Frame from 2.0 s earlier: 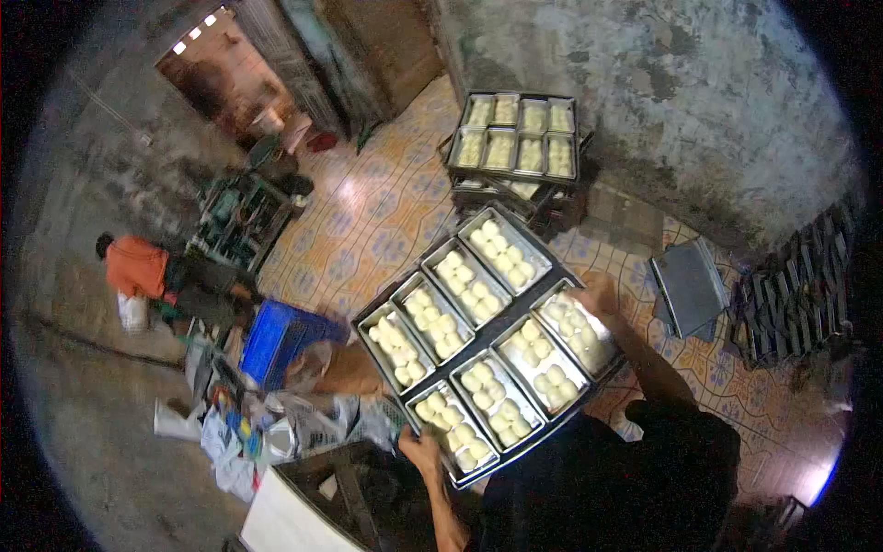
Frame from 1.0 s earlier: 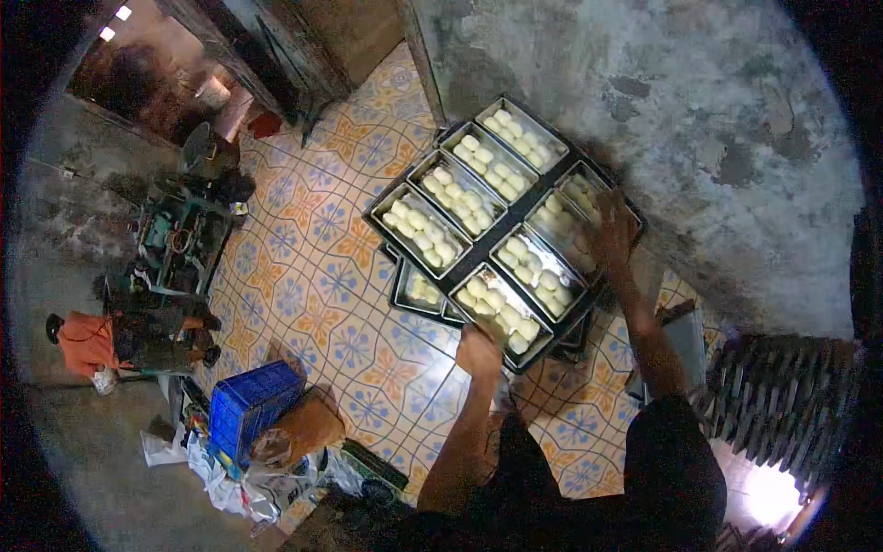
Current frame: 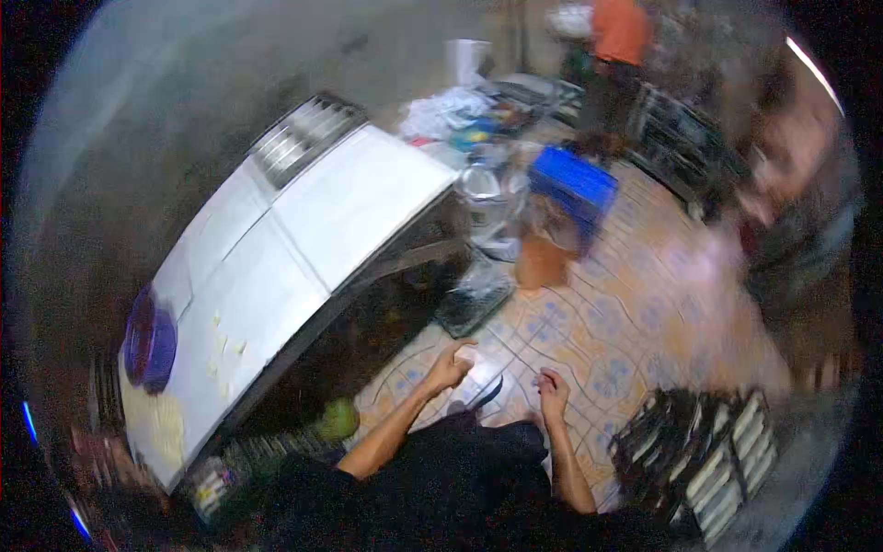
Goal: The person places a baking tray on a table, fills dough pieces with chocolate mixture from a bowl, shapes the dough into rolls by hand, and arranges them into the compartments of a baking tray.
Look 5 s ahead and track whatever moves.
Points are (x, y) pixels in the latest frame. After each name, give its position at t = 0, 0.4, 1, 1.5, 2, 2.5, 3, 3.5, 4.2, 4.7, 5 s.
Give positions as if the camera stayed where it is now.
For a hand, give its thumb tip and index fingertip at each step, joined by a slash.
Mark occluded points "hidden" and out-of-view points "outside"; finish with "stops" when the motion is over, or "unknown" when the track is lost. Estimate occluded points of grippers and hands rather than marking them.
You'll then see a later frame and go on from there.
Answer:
metal baking tray with eight compartments: (306, 138) (306, 138) (306, 138) (307, 232) (367, 268) stops
pale dough piece: hidden hidden (314, 349) (300, 360) (299, 353) (280, 334) (268, 347) (207, 367) (259, 357) (271, 363) (281, 368)
left hand: (473, 361)/(474, 345) (372, 392)/(377, 389) (314, 338)/(306, 336) (292, 346)/(299, 339) (290, 339)/(297, 333) (264, 341)/(265, 337) (254, 354)/(261, 346) (198, 348)/(206, 360) (249, 357)/(253, 355) (265, 359)/(271, 362) (271, 367)/(264, 357)
right hand: (546, 376)/(546, 369) (411, 330)/(410, 328) (348, 225)/(352, 233) (373, 253)/(373, 256) (377, 298)/(385, 296) (278, 333)/(276, 329) (252, 351)/(255, 350) (240, 357)/(246, 348) (257, 357)/(258, 353) (265, 356)/(263, 354) (273, 360)/(274, 362)

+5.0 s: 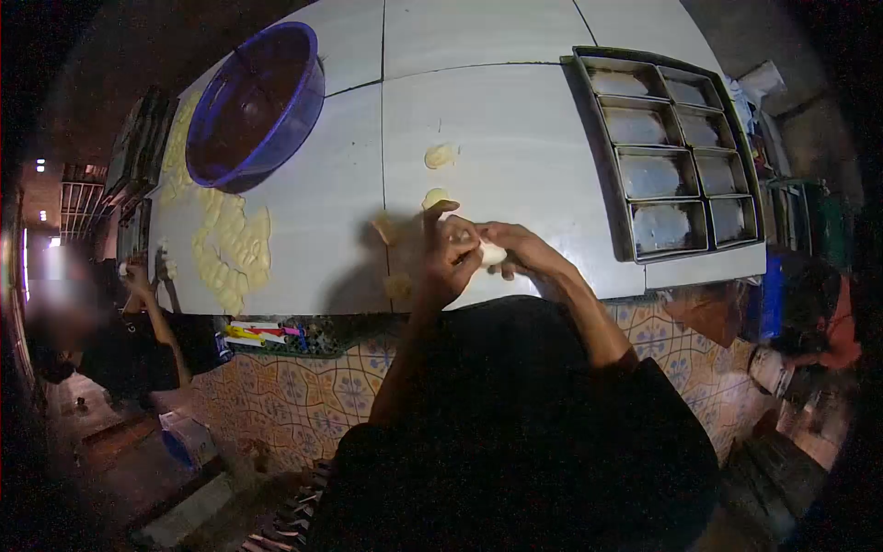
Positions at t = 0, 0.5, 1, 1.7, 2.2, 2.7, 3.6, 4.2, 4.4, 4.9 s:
pale dough piece: (491, 254) (492, 196) stops
pale dough piece: hidden (467, 242) (464, 211) (291, 86) (297, 79) (444, 192) (479, 236) (489, 196) hidden hidden
left hand: (471, 246)/(473, 222) (411, 246)/(409, 238) (451, 221)/(446, 208) (245, 79)/(287, 76) (280, 59)/(295, 86) (423, 179)/(435, 176) (467, 242)/(458, 199) (432, 195)/(424, 174) (435, 189)/(428, 163) (422, 198)/(423, 195)
right hand: (486, 233)/(475, 222) (477, 240)/(469, 213) (453, 212)/(448, 194) (438, 157)/(450, 115) (432, 145)/(450, 111) (452, 204)/(448, 178) (482, 230)/(465, 201) (485, 188)/(477, 172) (451, 204)/(441, 178) (420, 171)/(406, 171)

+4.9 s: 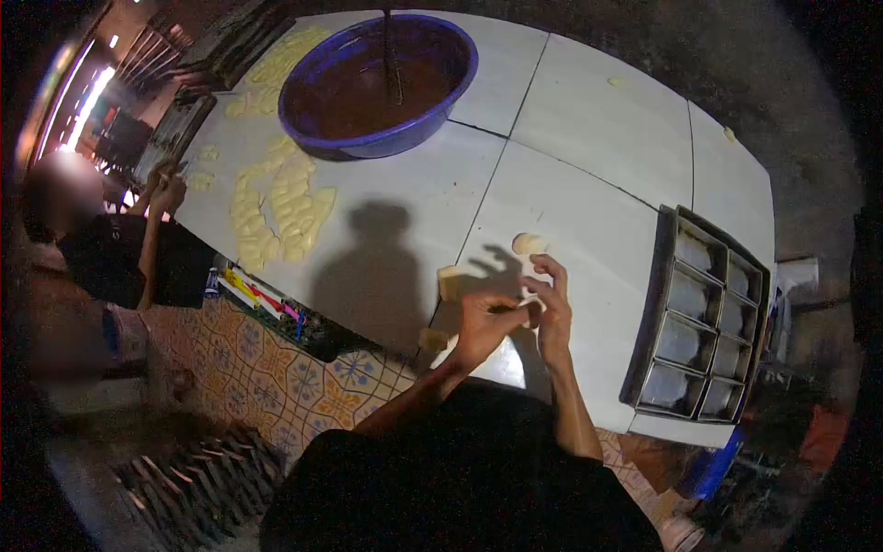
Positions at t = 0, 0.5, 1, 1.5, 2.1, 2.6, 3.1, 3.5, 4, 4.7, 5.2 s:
pale dough piece: (528, 306) (430, 82) (515, 165) (536, 295) (544, 333) (545, 341) (570, 311) (578, 324) stops
pale dough piece: (528, 244) (528, 244) (528, 244) (528, 244) (528, 244) (528, 244) (528, 244) (505, 257) (542, 286) (418, 109) (527, 236)
left hand: (520, 302)/(520, 299) (436, 61)/(430, 84) (491, 101)/(509, 145) (510, 262)/(531, 266) (542, 338)/(542, 327) (545, 359)/(550, 331) (478, 285)/(478, 279) (468, 277)/(470, 269) (533, 275)/(546, 274) (425, 65)/(429, 106) (499, 189)/(530, 213)
right hand: (547, 296)/(524, 277) (572, 255)/(565, 210) (566, 238)/(549, 224) (578, 299)/(557, 288) (561, 338)/(561, 333) (555, 353)/(558, 329) (582, 304)/(592, 282) (498, 266)/(500, 247) (530, 273)/(532, 239) (551, 253)/(558, 220) (544, 251)/(533, 245)

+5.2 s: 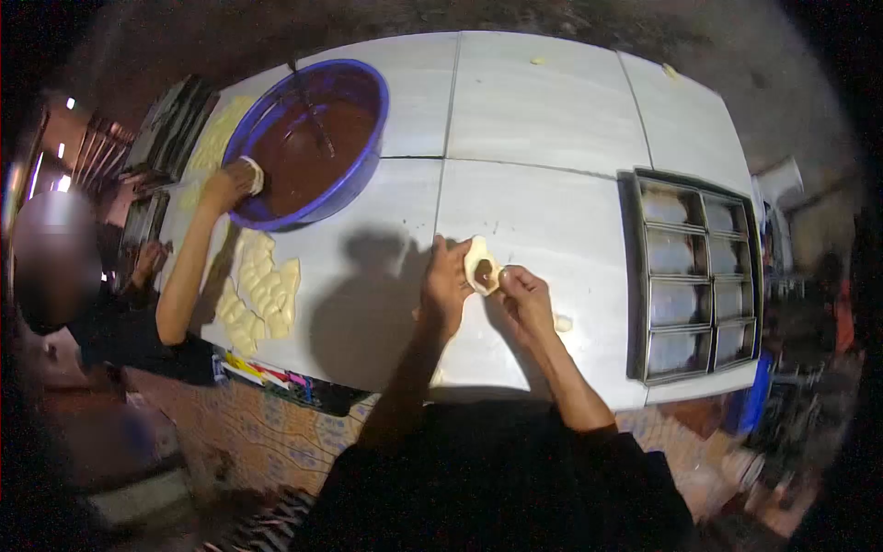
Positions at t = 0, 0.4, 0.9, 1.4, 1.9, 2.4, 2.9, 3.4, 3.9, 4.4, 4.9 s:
pale dough piece: (538, 305) (538, 305) (538, 305) (538, 305) (543, 309) (634, 349) (647, 351) (657, 352) stops
pale dough piece: (536, 323) (536, 323) (536, 323) (536, 323) (540, 325) (637, 364) (647, 366) (655, 368) stops
pale dough piece: (481, 268) (519, 320) (537, 365) (575, 315) (565, 308) hidden hidden hidden (670, 352) stops
pale dough piece: (426, 319) (426, 319) (426, 319) (426, 319) (411, 319) (475, 362) (484, 354) (480, 326) (480, 307) (487, 302) (494, 297)
left hand: (439, 234)/(480, 241) (512, 330)/(511, 309) (539, 358)/(529, 355) (481, 324)/(468, 297) (411, 313)/(423, 308) (473, 332)/(498, 342) (482, 325)/(495, 342) (445, 308)/(485, 304) (444, 295)/(482, 294) (435, 288)/(449, 293) (458, 288)/(498, 279)
right hand: (504, 275)/(493, 270) (525, 334)/(523, 323) (546, 356)/(545, 338) (572, 324)/(573, 298) (554, 332)/(564, 303) (651, 353)/(643, 325) (671, 368)/(677, 338) (682, 363)/(681, 352) (481, 404)/(482, 353) (667, 309)/(674, 304) (599, 351)/(598, 324)

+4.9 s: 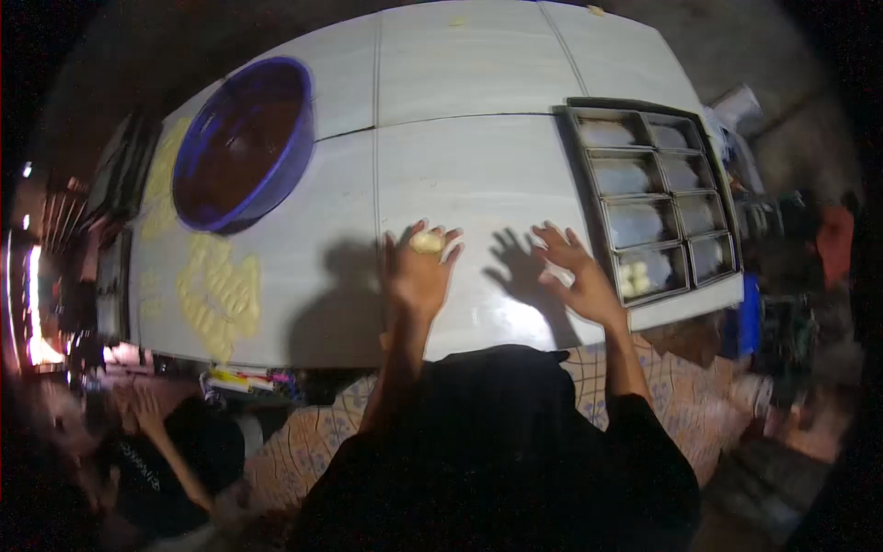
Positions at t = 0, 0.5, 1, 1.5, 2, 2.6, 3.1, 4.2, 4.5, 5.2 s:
pale dough piece: (428, 241) (432, 243) (444, 257) (291, 125) (284, 129) (444, 256) (458, 300) hidden hidden hidden
pale dough piece: (388, 341) (388, 341) (388, 341) (388, 341) (388, 341) (388, 341) (388, 341) (407, 289) (419, 277) (268, 177)
left hand: (388, 238)/(428, 223) (416, 233)/(420, 205) (442, 259)/(446, 251) (250, 124)/(292, 125) (270, 103)/(285, 139) (445, 264)/(447, 253) (453, 292)/(446, 291) (394, 313)/(388, 294) (412, 287)/(424, 281) (266, 126)/(267, 146)
right hand: (544, 269)/(539, 245) (460, 258)/(453, 239) (450, 238)/(431, 236) (448, 220)/(441, 183) (424, 230)/(429, 194) (459, 263)/(457, 248) (457, 284)/(453, 263) (393, 305)/(385, 287) (405, 279)/(397, 258) (435, 245)/(432, 199)

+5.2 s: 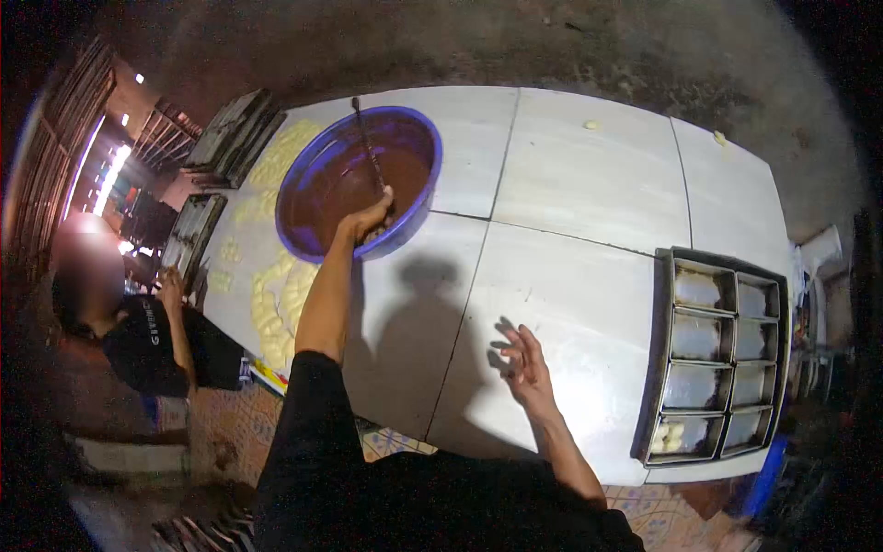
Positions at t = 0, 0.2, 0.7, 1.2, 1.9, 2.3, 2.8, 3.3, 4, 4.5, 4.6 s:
pale dough piece: hidden hidden hidden hidden (524, 381) (524, 381) (524, 384) (524, 387) (509, 396) (490, 412) hidden
pale dough piece: (375, 229) (390, 218) (501, 357) (518, 409) (554, 349) (524, 360) hidden hidden hidden hidden hidden
left hand: (387, 183)/(383, 198) (386, 179)/(390, 213) (492, 358)/(500, 350) (515, 407)/(511, 402) (419, 398)/(413, 386) (410, 391)/(410, 386) (411, 403)/(409, 390) (421, 403)/(410, 386) (406, 403)/(390, 388) (344, 365)/(325, 367) (326, 353)/(313, 356)
right hand: (511, 376)/(523, 326) (511, 368)/(526, 323) (510, 376)/(510, 362) (523, 417)/(517, 408) (548, 381)/(539, 357) (544, 362)/(539, 346) (505, 406)/(510, 375) (514, 387)/(523, 378) (497, 394)/(506, 383) (436, 356)/(438, 332) (395, 338)/(395, 312)

